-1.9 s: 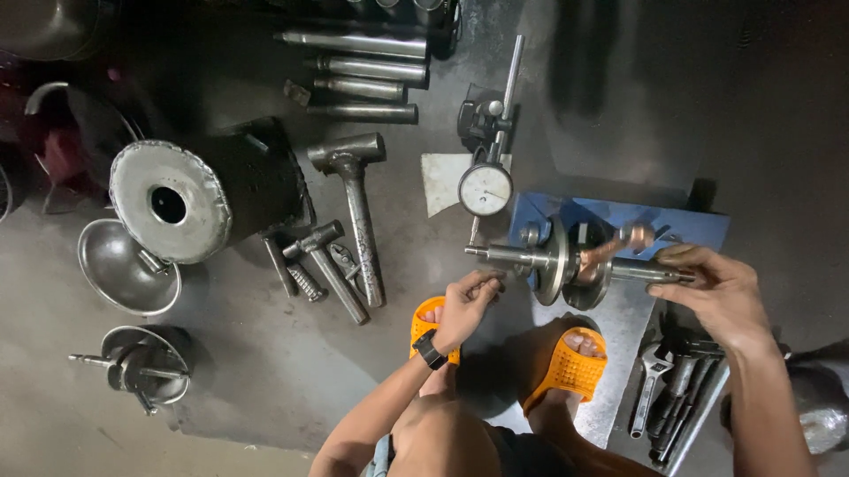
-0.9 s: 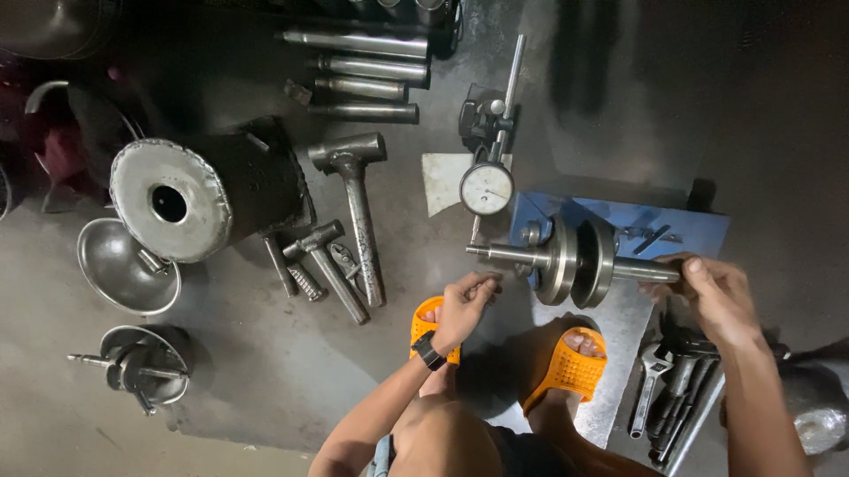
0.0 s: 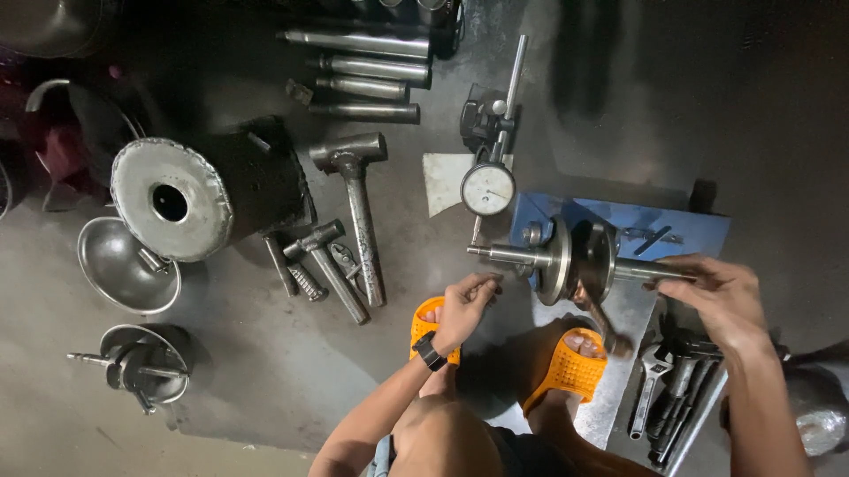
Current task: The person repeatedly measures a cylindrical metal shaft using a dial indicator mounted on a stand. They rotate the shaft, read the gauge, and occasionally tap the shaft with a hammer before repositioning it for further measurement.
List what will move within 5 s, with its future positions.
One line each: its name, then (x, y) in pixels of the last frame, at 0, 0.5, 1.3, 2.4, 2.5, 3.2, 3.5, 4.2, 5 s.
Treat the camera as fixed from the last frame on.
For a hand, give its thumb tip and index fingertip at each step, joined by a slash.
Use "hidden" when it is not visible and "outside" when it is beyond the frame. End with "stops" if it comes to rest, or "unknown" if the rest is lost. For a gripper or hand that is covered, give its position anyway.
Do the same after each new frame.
steel crankshaft with connecting rod: (577, 262) (575, 262) (581, 290) (615, 386) (619, 332) (576, 271) (573, 269) (574, 266) (574, 259)
dial indicator on magnetic stand: (491, 154) (491, 154) (491, 154) (491, 154) (491, 154) (491, 154) (491, 154) (491, 154) (503, 137)
left hand: (493, 284)/(501, 277) (492, 283)/(499, 277) (403, 259)/(410, 250) (506, 324)/(565, 304) (512, 311)/(526, 298) (513, 284)/(511, 276) (514, 276)/(511, 267) (507, 287)/(500, 246) (476, 126)/(478, 69)
right hand: (660, 289)/(663, 265) (684, 270)/(664, 249) (586, 320)/(595, 306) (648, 422)/(653, 353) (680, 372)/(685, 325) (635, 281)/(636, 262) (630, 283)/(634, 262) (624, 279)/(620, 251) (629, 284)/(623, 252)

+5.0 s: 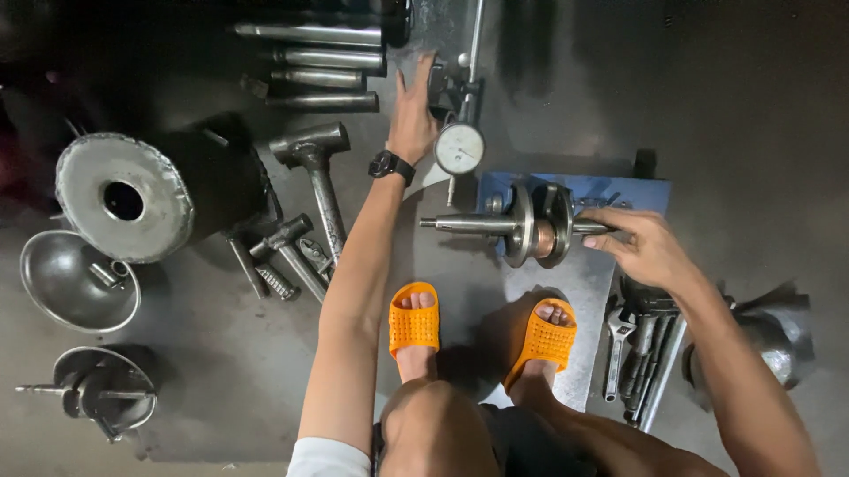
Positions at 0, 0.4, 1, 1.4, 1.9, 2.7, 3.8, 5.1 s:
left hand: (434, 110)/(430, 52) (459, 112)/(437, 50) (448, 112)/(437, 56) (462, 135)/(427, 68) (472, 227)/(471, 206) (493, 241)/(478, 217) (479, 243)/(465, 209) (433, 220)/(440, 203)
right hand: (588, 242)/(580, 214) (590, 243)/(585, 213) (590, 236)/(585, 229) (598, 223)/(583, 225) (588, 222)/(584, 238) (594, 231)/(596, 221) (601, 219)/(590, 234) (601, 222)/(596, 229)

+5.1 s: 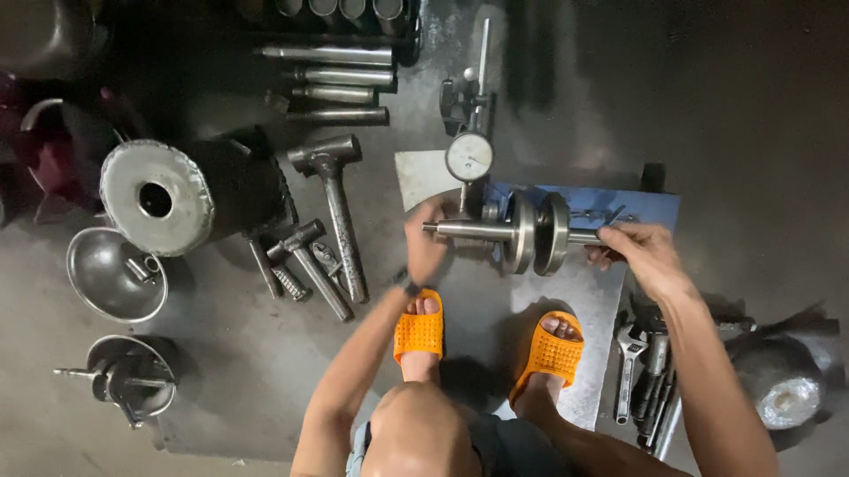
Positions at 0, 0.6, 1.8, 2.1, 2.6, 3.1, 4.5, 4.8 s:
left hand: (440, 228)/(446, 211) (457, 125)/(447, 69) (454, 138)/(456, 75) stops
right hand: (601, 231)/(597, 239) (616, 222)/(609, 253) (605, 255)/(598, 230) (603, 237)/(610, 240) (612, 252)/(604, 227) (607, 255)/(599, 233) (603, 258)/(597, 234) (611, 238)/(603, 236)

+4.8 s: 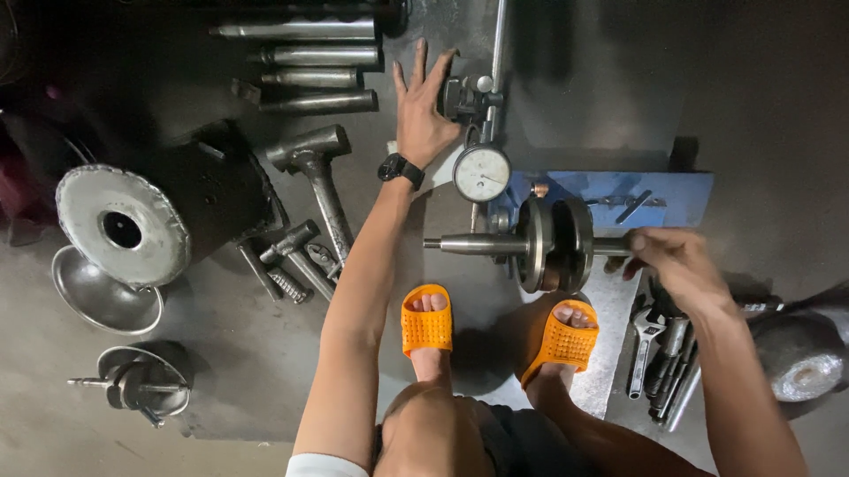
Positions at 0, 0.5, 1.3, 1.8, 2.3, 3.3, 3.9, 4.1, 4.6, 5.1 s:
steel crankshaft with connecting rod: (553, 245) (553, 245) (551, 243) (552, 243) (552, 245) (550, 245) (729, 378) (688, 422) (163, 393) (164, 372)
left hand: (451, 122)/(452, 52) (451, 124)/(450, 53) (447, 163)/(419, 125) (458, 277)/(461, 265) (460, 278)/(464, 269) (479, 246)/(478, 247) outside outside/(604, 449) (166, 419)/(174, 413) (146, 394)/(165, 387)
right hand: (635, 243)/(626, 237) (621, 269)/(617, 231) (625, 262)/(620, 238) (638, 250)/(620, 229) (628, 254)/(619, 248) (573, 240)/(570, 196) outside/(776, 336) (812, 423)/(736, 308) (286, 289)/(289, 261) (291, 269)/(278, 252)

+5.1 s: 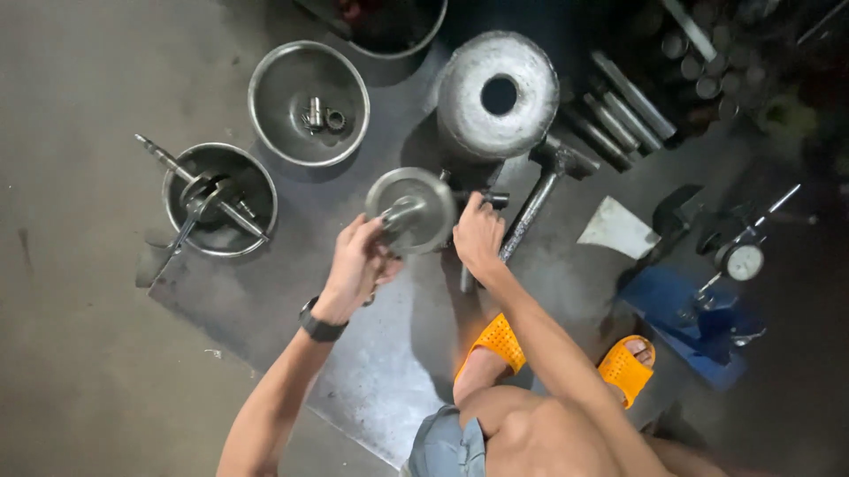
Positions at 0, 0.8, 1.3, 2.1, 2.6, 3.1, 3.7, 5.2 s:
steel crankshaft with connecting rod: (410, 212) (446, 162) (445, 157) (449, 158) (447, 193) (740, 373) (802, 381) (682, 339)
small steel hammer: (476, 225) (528, 117) (548, 102) (507, 268) (476, 226) stops
left hand: (382, 216)/(383, 224) (427, 162)/(425, 165) (428, 158)/(427, 169) (431, 157)/(431, 166) (433, 215)/(439, 213) (721, 319)/(724, 314) (774, 351)/(764, 344) (642, 336)/(639, 326)
right hand: (468, 218)/(477, 198) (523, 126)/(532, 158) (536, 109)/(530, 110) (492, 257)/(507, 227) (499, 243)/(504, 216) (747, 410)/(743, 390) (802, 409)/(794, 390) (740, 364)/(721, 383)

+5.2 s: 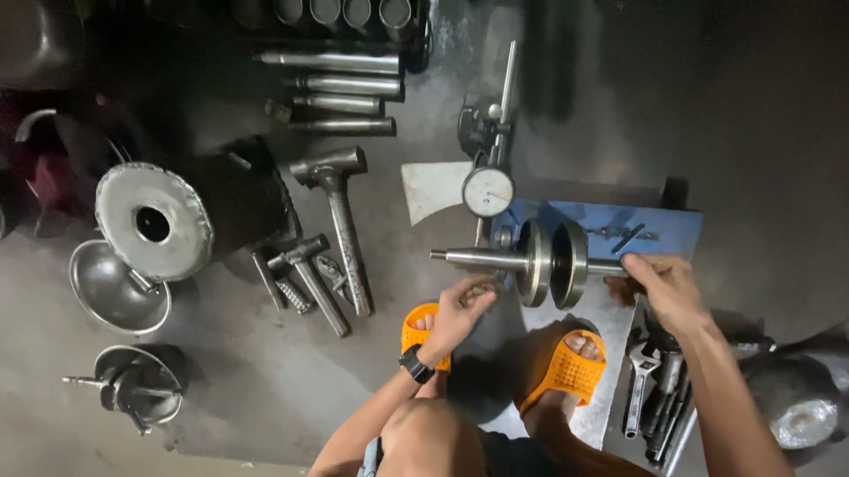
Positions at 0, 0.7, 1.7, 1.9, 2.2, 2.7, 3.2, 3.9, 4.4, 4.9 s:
flat axe-head-shaped metal wedge: (434, 187) (434, 187) (434, 187) (434, 187) (434, 187) (434, 187) (434, 187) (434, 187) (453, 199) (448, 212)
left hand: (493, 295)/(496, 280) (493, 295)/(496, 285) (485, 288)/(491, 281) (485, 287)/(490, 283) (483, 284)/(490, 282) (482, 283)/(488, 283) (482, 284)/(489, 282) (468, 272)/(469, 269) (434, 191)/(425, 170) (455, 284)/(453, 267)
right hand: (624, 256)/(615, 288) (625, 284)/(614, 253) (619, 272)/(610, 286) (617, 281)/(609, 279) (622, 286)/(613, 266) (636, 273)/(616, 255) (620, 287)/(615, 272) (626, 275)/(616, 275) (629, 270)/(623, 256) (614, 286)/(615, 255)

